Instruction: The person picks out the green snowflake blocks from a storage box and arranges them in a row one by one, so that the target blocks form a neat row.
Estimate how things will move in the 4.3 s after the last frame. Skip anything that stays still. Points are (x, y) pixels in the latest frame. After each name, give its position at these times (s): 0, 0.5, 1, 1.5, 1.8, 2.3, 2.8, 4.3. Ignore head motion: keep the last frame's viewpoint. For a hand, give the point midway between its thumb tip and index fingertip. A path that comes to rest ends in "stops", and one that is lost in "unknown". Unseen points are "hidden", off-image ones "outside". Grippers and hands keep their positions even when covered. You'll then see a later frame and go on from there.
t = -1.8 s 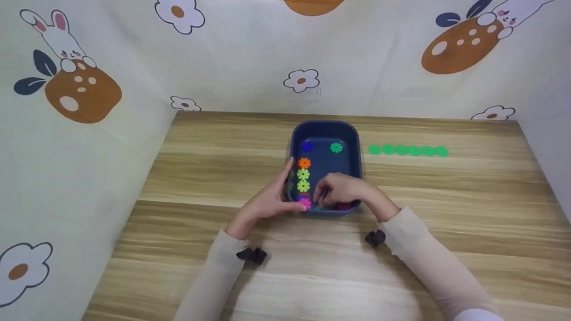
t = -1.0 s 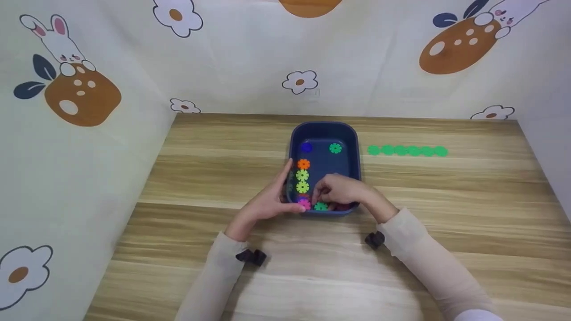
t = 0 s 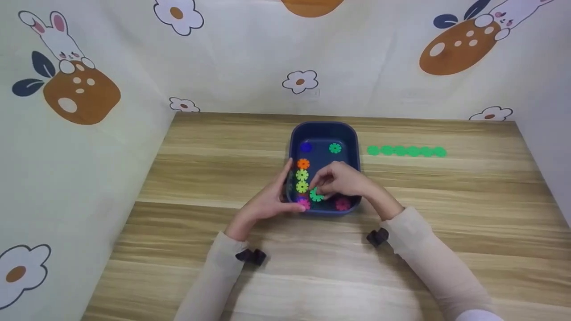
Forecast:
green snowflake block: (316, 194) (323, 176) (346, 156) (379, 135) (401, 129) (437, 129) (454, 137) (453, 152)
right hand: (311, 194) (319, 174) (342, 152) (378, 133) (400, 127) (437, 128) (452, 139) (455, 151)

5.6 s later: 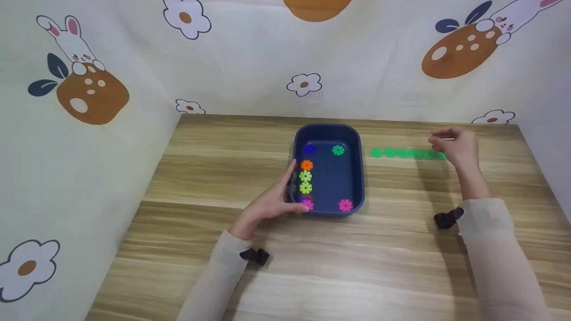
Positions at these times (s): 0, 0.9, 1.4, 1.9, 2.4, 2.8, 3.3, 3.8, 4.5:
green snowflake block: (338, 150) (338, 150) (338, 150) (338, 150) (338, 150) (335, 151) (321, 170) (321, 170) (317, 172)
right hand: (426, 139) (378, 132) (358, 135) (337, 140) (324, 146) (319, 152) (315, 165) (318, 172) (313, 172)

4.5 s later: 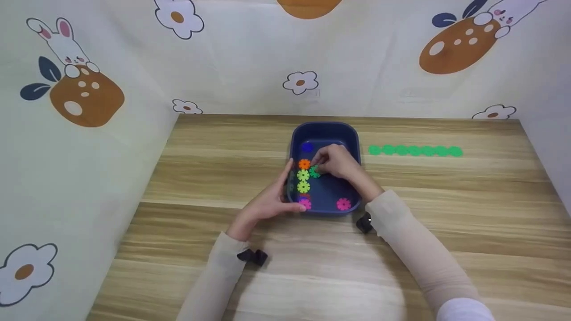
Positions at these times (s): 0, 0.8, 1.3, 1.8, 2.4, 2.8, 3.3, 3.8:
green snowflake block: (314, 171) (315, 164) (323, 155) (333, 145) (351, 135) (373, 127) (401, 124) (429, 125)
right hand: (311, 171) (311, 162) (320, 152) (331, 144) (349, 133) (372, 125) (400, 123) (426, 124)

